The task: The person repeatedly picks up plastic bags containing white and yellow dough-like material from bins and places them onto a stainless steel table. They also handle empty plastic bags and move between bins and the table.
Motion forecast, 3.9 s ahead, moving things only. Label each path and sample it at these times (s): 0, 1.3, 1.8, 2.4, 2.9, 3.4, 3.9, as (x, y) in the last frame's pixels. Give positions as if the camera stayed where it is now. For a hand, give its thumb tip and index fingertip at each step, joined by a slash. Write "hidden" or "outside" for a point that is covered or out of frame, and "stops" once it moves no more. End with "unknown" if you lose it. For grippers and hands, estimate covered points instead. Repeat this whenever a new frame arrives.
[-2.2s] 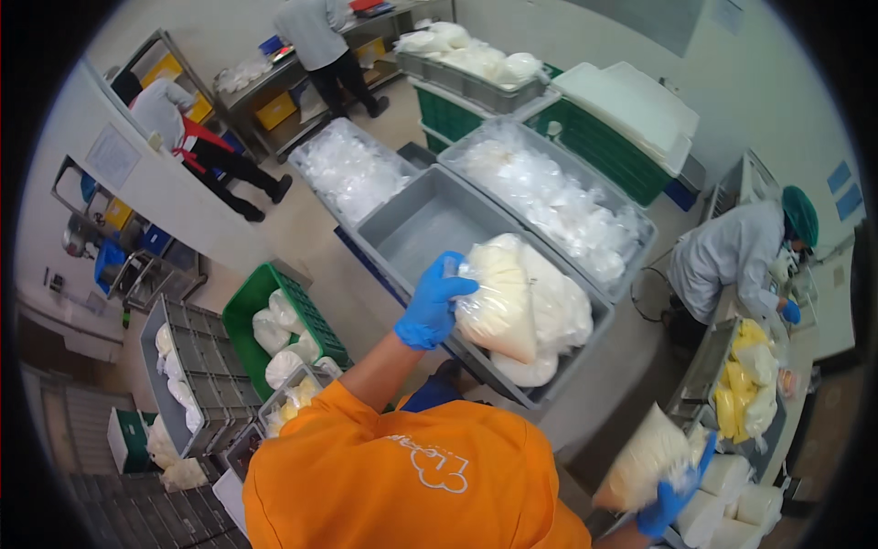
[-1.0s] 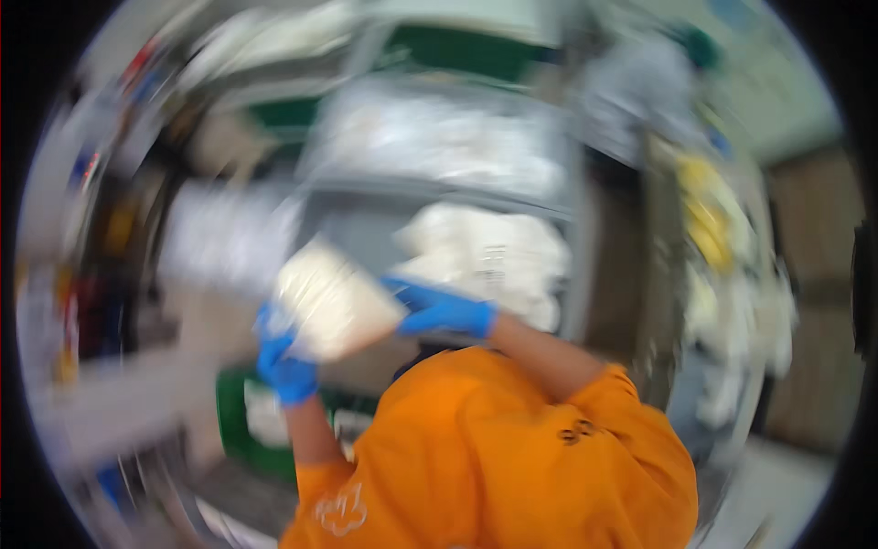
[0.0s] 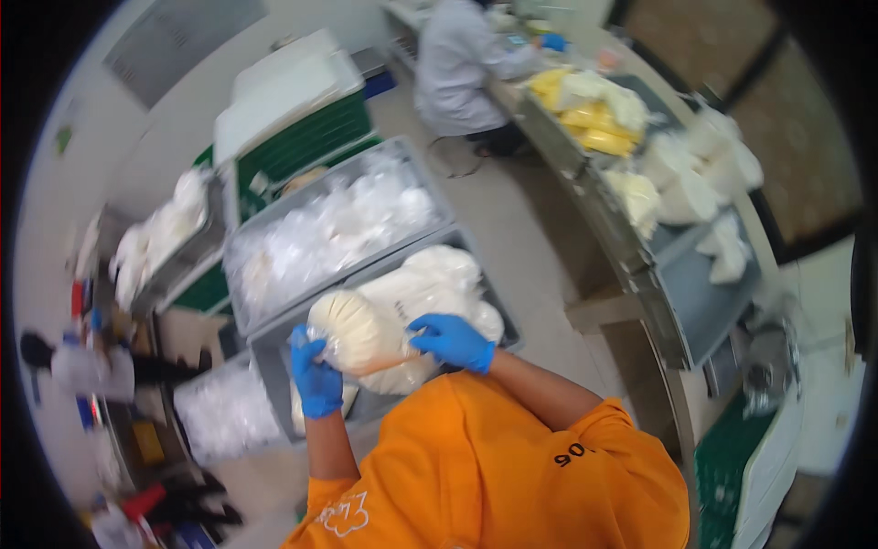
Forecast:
cream-colored filled plastic bag: (359, 332) (294, 359) (302, 342) (310, 356) (286, 363) (283, 371) (283, 371)
left hand: (320, 344)/(310, 331) (487, 504)/(490, 504) (396, 504)/(399, 503) (332, 499)/(337, 500) (235, 459)/(240, 459) (234, 462)/(238, 462) (245, 459)/(250, 459)
right hand: (414, 341)/(413, 332) (289, 366)/(286, 336) (294, 340)/(290, 322) (317, 347)/(314, 328) (293, 378)/(308, 359) (292, 404)/(299, 405) (296, 402)/(301, 401)

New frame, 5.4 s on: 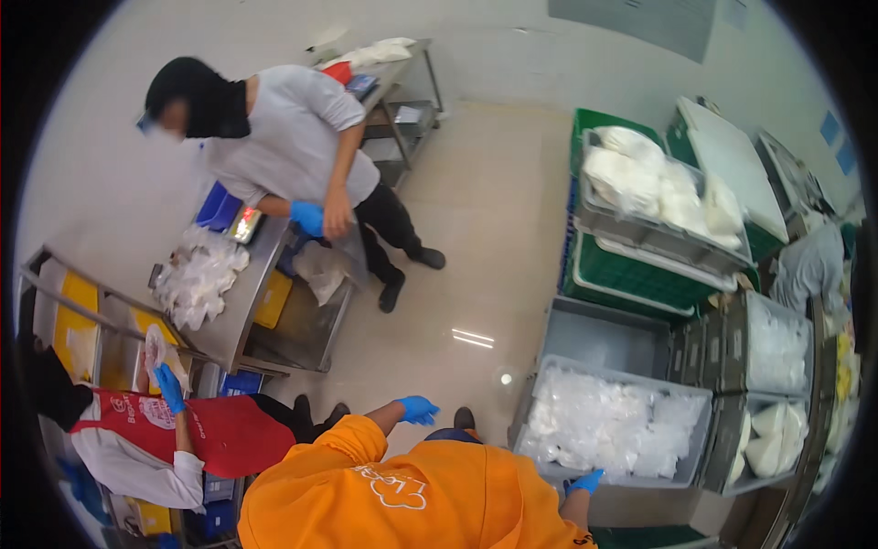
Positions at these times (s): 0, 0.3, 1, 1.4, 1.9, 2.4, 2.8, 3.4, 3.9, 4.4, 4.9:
labeled bag of white powder: hidden (384, 52) (384, 52) (384, 52) (384, 52) (384, 52) (390, 51) (400, 45) (406, 46) (389, 34) (396, 40)
left hand: (436, 412)/(433, 419) (386, 394)/(383, 402) (437, 253)/(434, 261) (456, 195)/(454, 205) (448, 118)/(447, 126) (404, 61)/(400, 65) (383, 49)/(367, 58) (393, 48)/(394, 57) (395, 47)/(395, 55) (386, 30)/(387, 36) (366, 38)/(362, 45)
right hand: (603, 467)/(589, 472) (597, 464)/(588, 460) (671, 147)/(680, 143) (539, 132)/(543, 126) (551, 104)/(554, 106) (502, 54)/(503, 55) (446, 48)/(445, 52) (381, 51)/(368, 53) (389, 52)/(382, 52) (391, 34)/(384, 37) (406, 35)/(402, 36)

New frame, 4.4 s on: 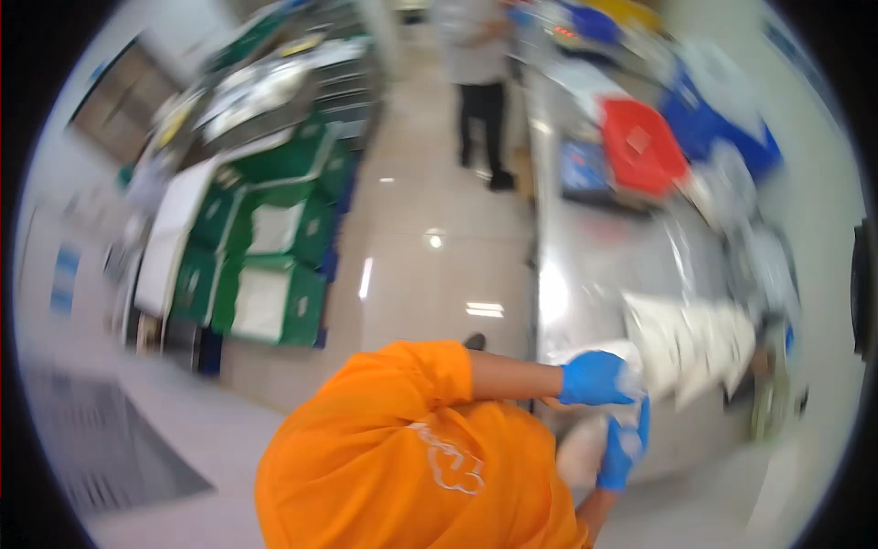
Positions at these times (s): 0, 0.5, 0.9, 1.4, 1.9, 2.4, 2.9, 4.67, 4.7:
labeled bag of white powder: (604, 364) (588, 400) (586, 405) (579, 405) (584, 394) (599, 392) (581, 390) (353, 40) (351, 37)
labeled bag of white powder: (582, 454) (604, 462) (598, 467) (592, 471) (585, 466) (589, 469) (582, 466) (375, 38) (372, 35)
labeled bag of white powder: (656, 343) (656, 343) (637, 354) (629, 372) (675, 313) (654, 321) (647, 360) hidden hidden
labeled bag of white powder: (697, 350) (697, 350) (697, 350) (697, 350) (689, 350) (670, 362) (686, 310) hidden hidden
left hand: (629, 402)/(617, 391) (674, 359)/(674, 343) (664, 357)/(663, 326) (646, 367)/(648, 356) (718, 339)/(720, 333) (698, 346)/(696, 339) (648, 328)/(654, 314) (352, 175)/(350, 188) (353, 168)/(351, 181)
right hand: (613, 418)/(630, 398) (564, 427)/(576, 426) (562, 433)/(570, 435) (551, 433)/(564, 436) (564, 419)/(569, 421) (578, 416)/(579, 417) (572, 416)/(580, 416) (368, 37)/(372, 36) (367, 33)/(371, 32)

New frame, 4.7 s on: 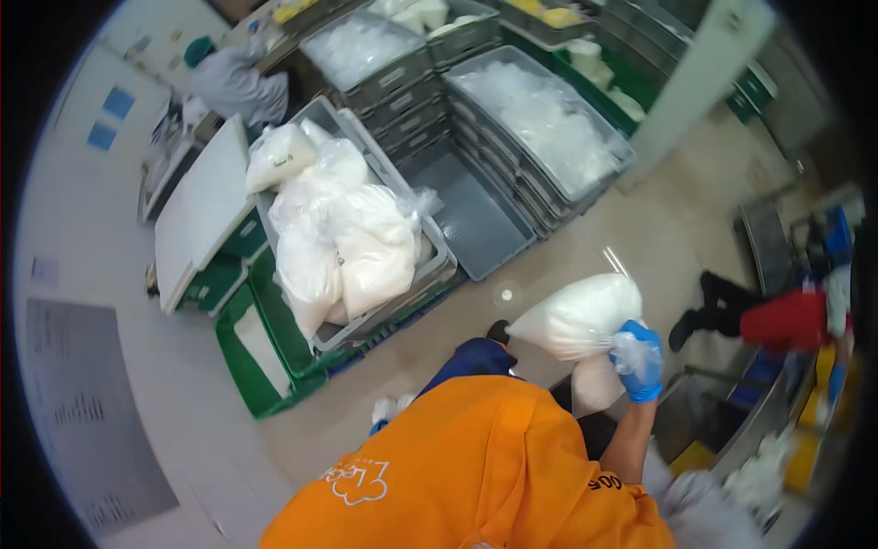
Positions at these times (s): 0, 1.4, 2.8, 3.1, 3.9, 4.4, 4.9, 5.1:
labeled bag of white powder: (579, 317) (581, 23) outside outside outside (277, 8) (281, 15) (281, 15)
labeled bag of white powder: (597, 383) (621, 44) outside outside outside (299, 1) stops
labeled bag of white powder: hidden (674, 213) outside outside outside (302, 27) stops
labeled bag of white powder: hidden (664, 236) outside outside (331, 10) (285, 41) (289, 40) (290, 34)
left hand: (403, 415)/(393, 415) (688, 221)/(683, 234) outside outside (339, 0)/(334, 2) (297, 27)/(294, 28) stops
right hand: (608, 347)/(615, 353) (602, 15)/(601, 11) outside outside outside outside outside (282, 6)/(280, 2)

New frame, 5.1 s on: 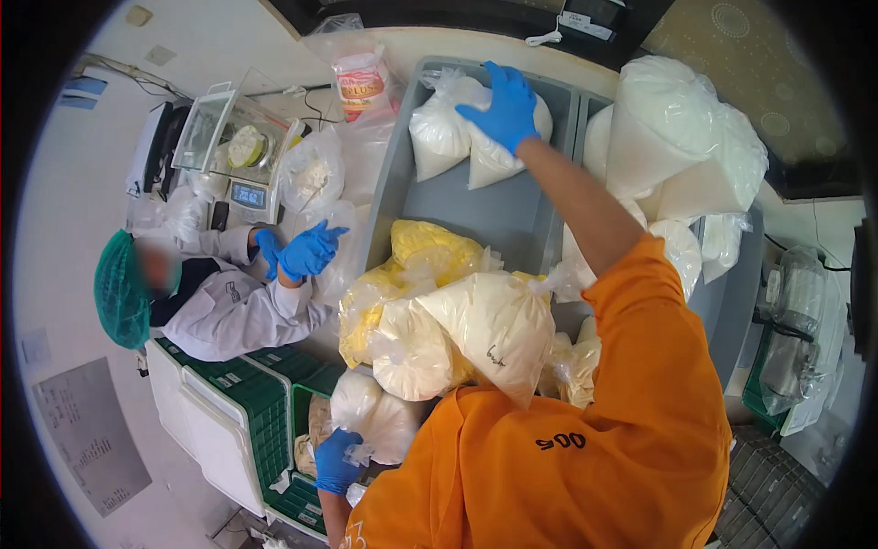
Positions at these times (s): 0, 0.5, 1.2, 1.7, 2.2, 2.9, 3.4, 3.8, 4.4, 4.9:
labeled bag of white powder: (442, 130) (453, 114) (445, 138) (440, 154) stops
labeled bag of white powder: (505, 144) (524, 125) (513, 169) stops
labeled bag of white powder: (392, 428) (378, 450) (433, 52) (450, 66) (468, 79) (455, 87) (455, 88) (452, 89) (464, 86) (444, 111)
labeled bag of white powder: (355, 401) (328, 427) (476, 135) (500, 103) (516, 123) (527, 110) (527, 114) (536, 110) (529, 114) (525, 121)
left hand: (369, 451)/(360, 443) (339, 492)/(333, 489) (431, 75)/(413, 58) (461, 85)/(419, 48) (464, 111)/(457, 97) (499, 167)/(475, 118) (523, 166)/(463, 103) (533, 162)/(487, 97) (482, 84)/(476, 48) (348, 241)/(363, 214)
right hand: (462, 107)/(477, 72) (441, 180)/(428, 159) (499, 185)/(546, 138) (460, 144)/(520, 110) (490, 165)/(538, 145) (512, 150)/(563, 110) (521, 114)/(563, 74) (544, 93)/(547, 79) (496, 105)/(520, 82) (574, 232)/(570, 203)

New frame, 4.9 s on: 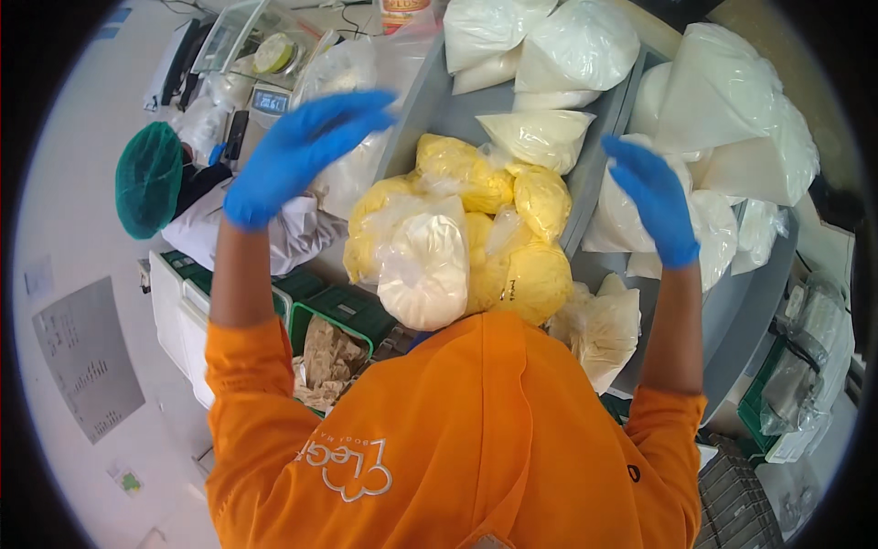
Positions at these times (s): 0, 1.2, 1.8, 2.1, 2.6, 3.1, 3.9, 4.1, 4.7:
pale cream bag with black scribble: (539, 139) (541, 239) (533, 278) (533, 278) (533, 278) (533, 278) hidden hidden hidden
left hand: (365, 123)/(386, 101) (353, 343)/(340, 324) (506, 447)/(486, 430) (511, 488)/(490, 481) (559, 512)/(545, 508) (559, 526)/(551, 522) outside outside outside
right hand: (615, 166)/(613, 139) (576, 279)/(553, 258) (570, 337)/(564, 325) (499, 433)/(489, 433) (528, 507)/(517, 506) (525, 515)/(517, 511) (409, 544)/(403, 543) (386, 528)/(375, 527) (388, 499)/(388, 496)

